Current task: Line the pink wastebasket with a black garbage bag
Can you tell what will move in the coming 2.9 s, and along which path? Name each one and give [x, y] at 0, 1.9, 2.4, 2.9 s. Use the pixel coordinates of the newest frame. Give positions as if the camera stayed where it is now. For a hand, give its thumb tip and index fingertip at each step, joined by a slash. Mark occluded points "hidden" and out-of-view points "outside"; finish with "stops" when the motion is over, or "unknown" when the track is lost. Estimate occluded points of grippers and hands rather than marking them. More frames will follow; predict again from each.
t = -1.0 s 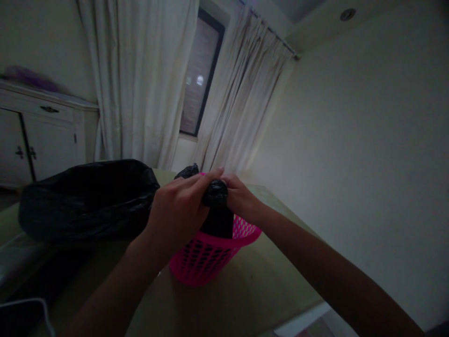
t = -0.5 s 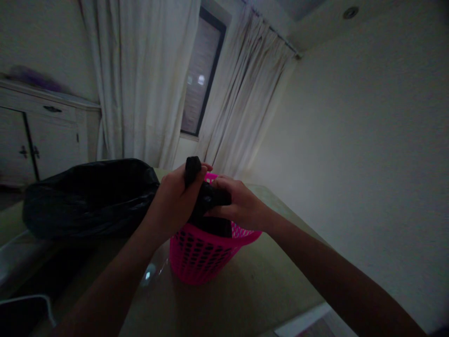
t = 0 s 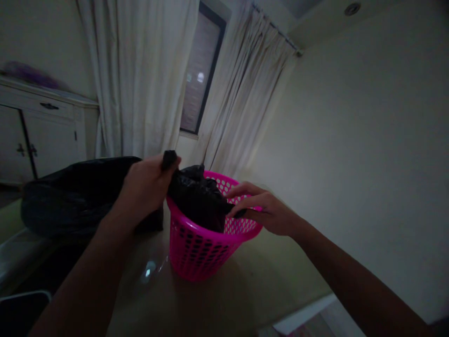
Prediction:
knotted black garbage bag: [201, 203] [279, 245] stops
wide-open black garbage bag: [84, 198] [86, 193] [150, 171] [216, 148]
left hand: [184, 163]/[178, 179] [145, 164]/[143, 165] unknown
right hand: [238, 213]/[229, 216] [275, 200]/[275, 199] [208, 177]/[217, 135] [258, 158]/[251, 157]

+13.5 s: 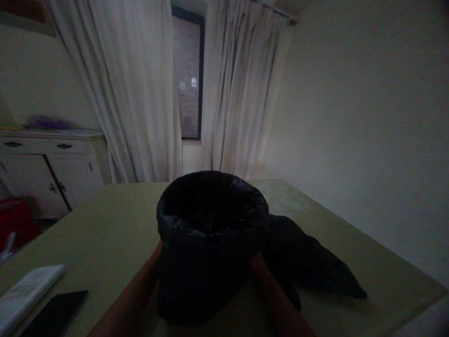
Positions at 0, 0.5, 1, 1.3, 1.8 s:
wide-open black garbage bag: hidden [209, 243] [216, 243] [209, 251] [212, 252]

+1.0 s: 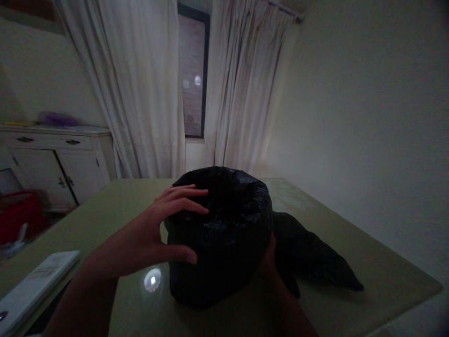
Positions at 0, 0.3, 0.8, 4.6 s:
wide-open black garbage bag: [220, 236] [215, 241] [218, 242] [211, 231]
left hand: [197, 240]/[203, 209] [196, 209]/[203, 212] [208, 210]/[205, 182] [213, 212]/[214, 206]
right hand: [258, 227]/[254, 217] [263, 232]/[260, 213] [249, 257]/[258, 223] [248, 232]/[245, 236]

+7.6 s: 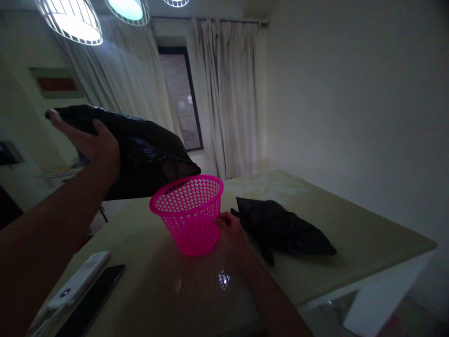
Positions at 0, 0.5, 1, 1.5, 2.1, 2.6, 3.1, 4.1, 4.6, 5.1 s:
knotted black garbage bag: [281, 228] [281, 228] [281, 228] [281, 228] [280, 220] [234, 195] [185, 167] [188, 203] [185, 205] [184, 204]
wide-open black garbage bag: [135, 154] [112, 212] [102, 234] stops
left hand: [99, 124]/[50, 118] [96, 197]/[70, 192] [140, 256]/[119, 242] [173, 274]/[178, 260] [175, 276]/[181, 272] [152, 241]/[149, 226] [180, 208]/[181, 219] [170, 189]/[175, 187] [170, 185]/[172, 185] [163, 187]/[171, 185]
right hand: [214, 220]/[216, 220] [215, 219]/[217, 221] [232, 210]/[231, 214] [238, 208]/[239, 208] [283, 228]/[276, 216] unknown

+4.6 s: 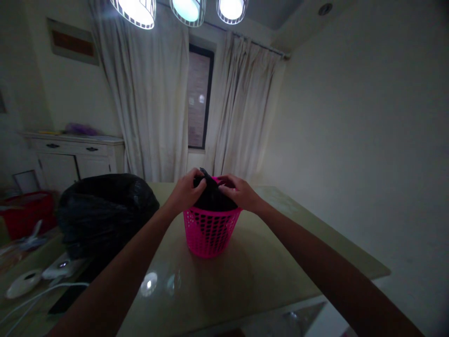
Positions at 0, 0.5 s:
right hand: [223, 188]/[217, 181] [222, 189]/[221, 190]

